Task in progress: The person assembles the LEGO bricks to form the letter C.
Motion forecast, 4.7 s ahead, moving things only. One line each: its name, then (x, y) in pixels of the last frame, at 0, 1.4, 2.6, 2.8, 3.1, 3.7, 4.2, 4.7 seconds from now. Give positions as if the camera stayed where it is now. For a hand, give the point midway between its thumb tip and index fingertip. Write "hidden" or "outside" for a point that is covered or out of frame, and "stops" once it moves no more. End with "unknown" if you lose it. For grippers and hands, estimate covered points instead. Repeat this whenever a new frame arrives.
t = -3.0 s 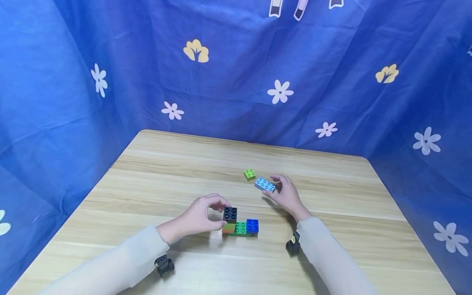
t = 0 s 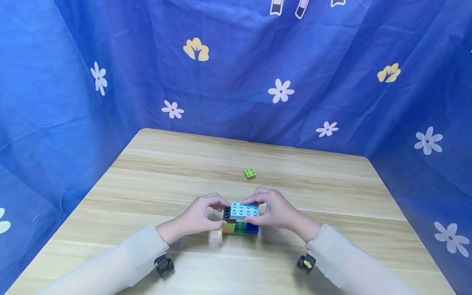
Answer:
lime green 2x2 LEGO brick: (250, 174) (250, 174) (250, 174) (250, 173) (250, 174) (249, 174) (251, 185) (258, 206)
left hand: (215, 216) (224, 213) stops
right hand: (230, 214) (234, 207) (240, 176) (239, 175) (237, 176) (237, 175) (239, 187) (246, 208)

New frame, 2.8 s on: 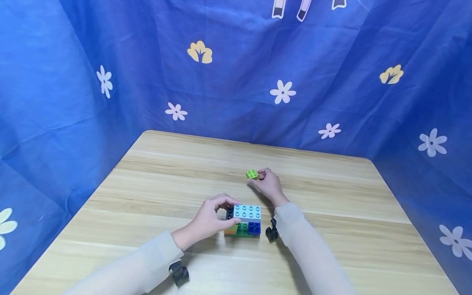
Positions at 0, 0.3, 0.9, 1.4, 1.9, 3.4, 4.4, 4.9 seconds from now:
lime green 2x2 LEGO brick: (252, 175) (252, 175) (251, 175) (253, 186) (260, 208) (262, 219) stops
right hand: (241, 177) (239, 177) (239, 176) (241, 188) (248, 210) (248, 220) stops

